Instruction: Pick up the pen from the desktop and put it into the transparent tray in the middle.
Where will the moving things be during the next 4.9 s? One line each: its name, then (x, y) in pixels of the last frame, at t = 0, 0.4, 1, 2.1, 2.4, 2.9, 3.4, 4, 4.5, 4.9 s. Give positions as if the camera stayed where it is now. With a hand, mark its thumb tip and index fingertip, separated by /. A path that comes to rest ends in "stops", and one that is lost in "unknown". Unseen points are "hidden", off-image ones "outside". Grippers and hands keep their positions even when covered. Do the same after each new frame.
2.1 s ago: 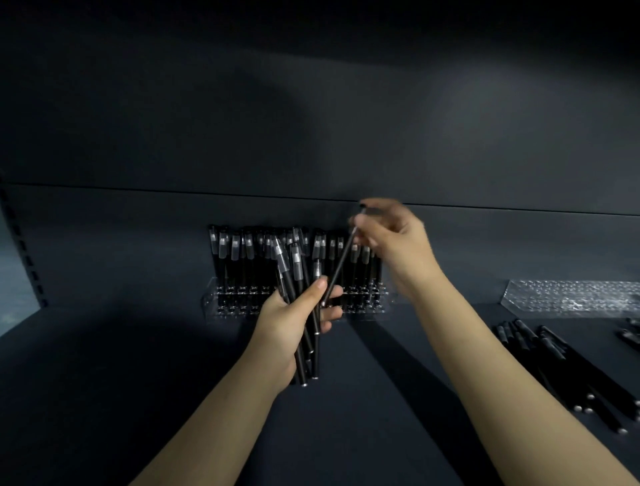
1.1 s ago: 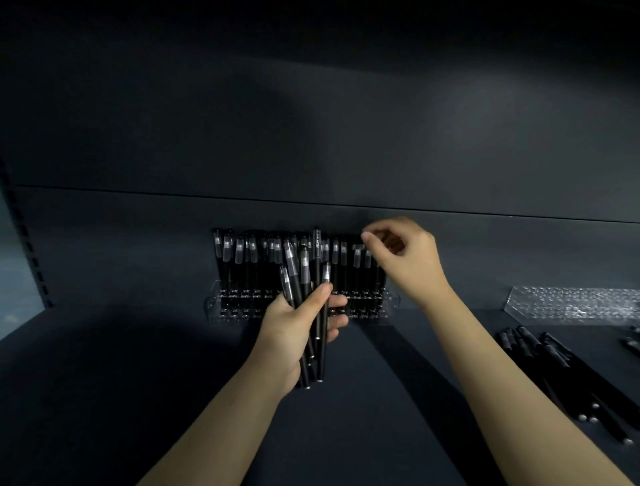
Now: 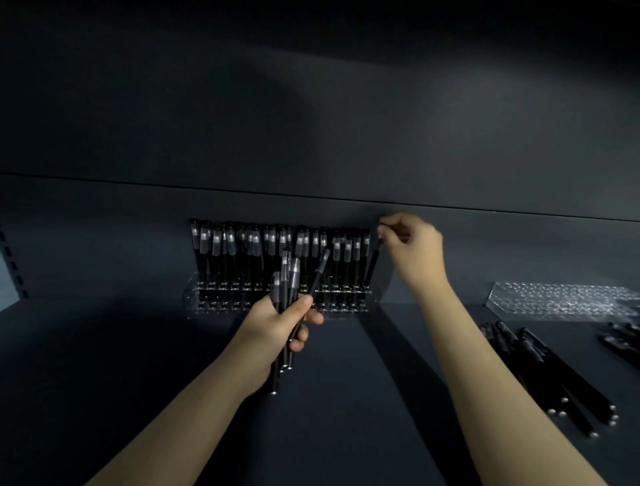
bunch of black pens: (287, 316) (266, 307) (127, 297) (127, 295) (126, 299) (135, 309) (131, 302) (138, 307) (132, 308) (132, 311)
black pen: (313, 289) (296, 281) (215, 240) hidden hidden hidden hidden hidden hidden hidden
black pen: hidden hidden hidden (146, 273) (146, 276) (211, 245) hidden hidden hidden hidden
black pen: hidden hidden hidden hidden hidden hidden (150, 278) (232, 237) hidden hidden
black pen: hidden hidden hidden hidden hidden hidden hidden hidden (156, 272) (181, 254)
left hand: (307, 296)/(311, 302) (288, 286)/(291, 288) (155, 273)/(161, 289) (141, 263)/(153, 261) (144, 264)/(160, 264) (154, 281)/(158, 286) (148, 267)/(161, 282) (152, 270)/(167, 288) (151, 268)/(168, 281) (152, 266)/(174, 282)
right hand: (381, 232)/(378, 227) (329, 233)/(328, 228) (234, 201)/(236, 189) (158, 224)/(159, 222) (155, 233)/(161, 221) (224, 206)/(232, 203) (185, 219)/(197, 228) (248, 201)/(250, 189) (200, 221)/(201, 217) (191, 213)/(200, 200)

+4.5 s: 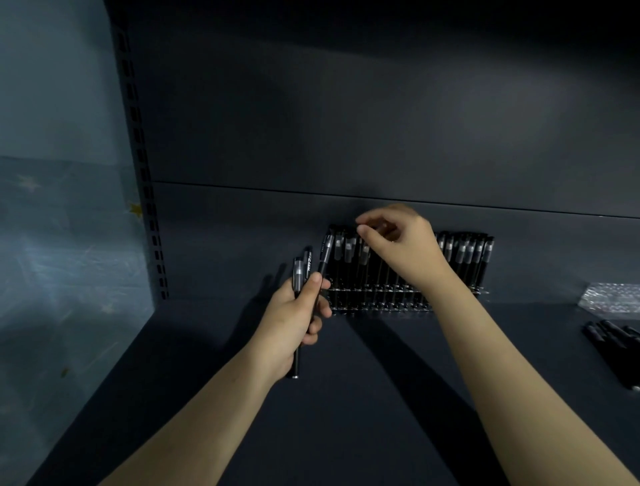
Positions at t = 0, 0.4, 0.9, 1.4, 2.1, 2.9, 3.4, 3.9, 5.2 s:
black pen: (320, 276) (345, 259) (378, 256) (369, 271) hidden hidden hidden hidden hidden
black pen: hidden hidden hidden hidden (331, 324) (336, 321) (341, 313) (340, 311) (408, 259)
left hand: (319, 272)/(328, 284) (327, 270)/(338, 285) (324, 277)/(330, 292) (318, 280)/(319, 285) (351, 273)/(357, 292) (349, 280)/(353, 292) (350, 281)/(358, 289) (349, 279)/(354, 294) (335, 275)/(319, 279)
right hand: (360, 228)/(357, 224) (358, 221)/(361, 208) (384, 221)/(394, 216) (368, 234)/(376, 238) (419, 206)/(421, 202) (413, 213)/(416, 209) (408, 212)/(411, 207) (395, 220)/(397, 215) (429, 214)/(426, 218)

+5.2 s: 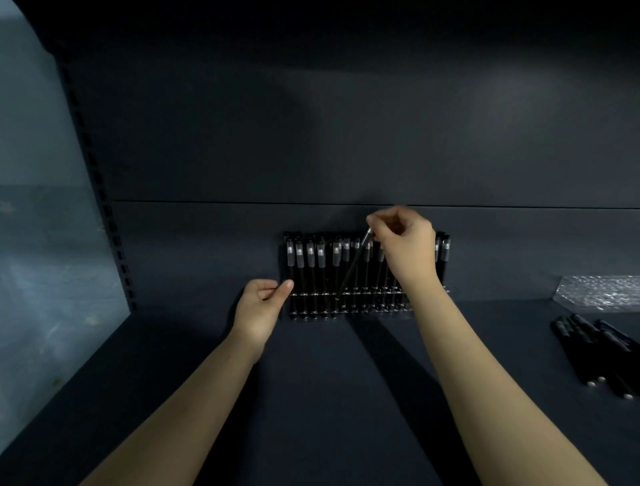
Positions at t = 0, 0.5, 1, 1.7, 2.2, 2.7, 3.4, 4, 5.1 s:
bunch of black pens: (598, 353) (598, 353) (598, 353) (598, 353) (598, 353) (598, 353) (578, 366) (572, 348) (401, 339)
black pen: (356, 262) (364, 256) (353, 256) (343, 272) hidden hidden hidden hidden hidden
left hand: (290, 280)/(279, 285) (297, 283)/(282, 282) (297, 284)/(281, 281) (296, 282)/(282, 281) (356, 304)/(341, 283) (568, 357)/(531, 326) outside/(570, 318) (616, 352)/(609, 346) (441, 326)/(442, 331)
right hand: (373, 217)/(371, 221) (378, 212)/(378, 217) (359, 212)/(361, 216) (342, 240)/(344, 237) (415, 284)/(408, 262) (621, 348)/(610, 328) (638, 331)/outside (631, 328)/(629, 334) (517, 248)/(512, 244)

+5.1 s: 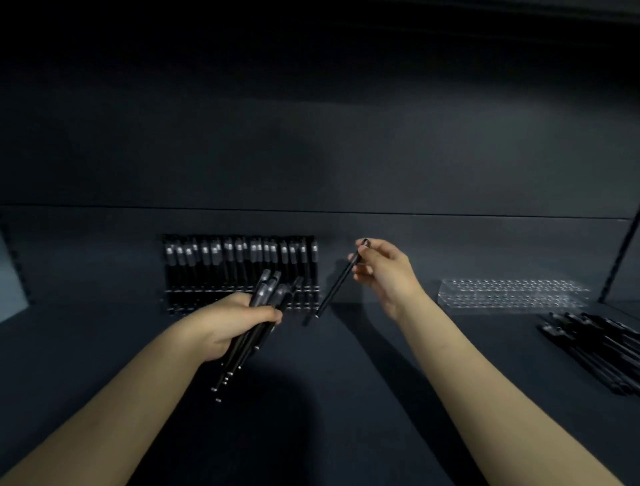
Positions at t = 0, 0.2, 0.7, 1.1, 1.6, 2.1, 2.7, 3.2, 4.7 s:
bunch of black pens: (250, 331) (192, 323) (155, 300) (166, 306) (164, 306) (162, 302) (182, 300) (181, 302) (190, 301)
black pen: (341, 280) (281, 271) (222, 243) (226, 250) (219, 272) hidden hidden hidden hidden
black pen: hidden hidden hidden hidden hidden (189, 272) (235, 242) (233, 272) hidden
left hand: (275, 316)/(274, 321) (213, 299)/(219, 304) (166, 275)/(178, 275) (179, 283)/(189, 279) (178, 281)/(187, 276) (184, 277)/(192, 273) (199, 269)/(202, 270) (201, 270)/(205, 272) (205, 273)/(215, 272)
right hand: (356, 247)/(351, 243) (293, 235)/(286, 225) (229, 213)/(223, 200) (231, 221)/(225, 210) (223, 244)/(219, 244) (196, 238)/(201, 226) (239, 218)/(244, 203) (230, 244)/(234, 238) (248, 249)/(241, 246)

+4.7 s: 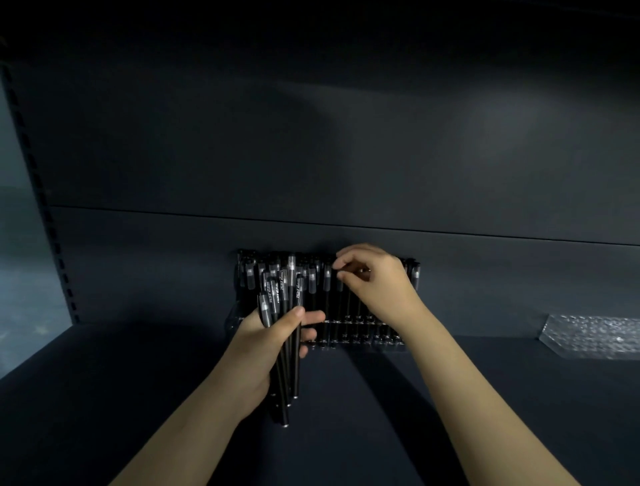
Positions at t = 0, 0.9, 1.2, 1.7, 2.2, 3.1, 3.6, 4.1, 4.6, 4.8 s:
bunch of black pens: (283, 339) (283, 339) (283, 353) (286, 348) (290, 345) (295, 351) (297, 357) (301, 357) (298, 354) (297, 351)
black pen: hidden (310, 317) (373, 268) (368, 283) hidden hidden hidden hidden hidden hidden
black pen: hidden hidden hidden (302, 312) (312, 305) (383, 275) (381, 279) (374, 283) (365, 300) (368, 299)
left hand: (304, 306)/(310, 303) (306, 301)/(310, 299) (304, 308)/(307, 312) (312, 312)/(309, 307) (317, 309)/(315, 310) (315, 310)/(322, 319) (318, 312)/(323, 321) (323, 313)/(326, 323) (318, 310)/(311, 319) (316, 309)/(318, 311)
right hand: (343, 274)/(336, 269) (327, 259)/(334, 250) (385, 229)/(393, 225) (364, 238)/(372, 234) (338, 253)/(344, 255) (387, 237)/(402, 233) (376, 236)/(392, 232) (365, 243)/(381, 239) (360, 255)/(376, 275) (368, 258)/(368, 264)

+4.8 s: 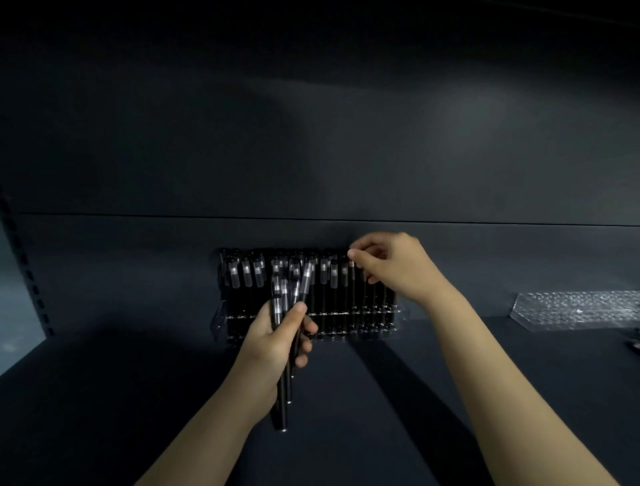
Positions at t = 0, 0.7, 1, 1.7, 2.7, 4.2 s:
bunch of black pens: (286, 346) (291, 347) (297, 352) (295, 364) (296, 356) (300, 372)
black pen: hidden hidden (319, 324) (386, 287) hidden hidden
left hand: (302, 303)/(304, 306) (311, 307)/(312, 306) (324, 313)/(324, 311) (317, 311)/(324, 323) (320, 307)/(326, 298) (323, 317)/(333, 332)
right hand: (350, 251)/(351, 257) (341, 270)/(333, 257) (333, 277)/(330, 268) (391, 253)/(389, 242) (391, 252)/(393, 242) (425, 240)/(428, 238)

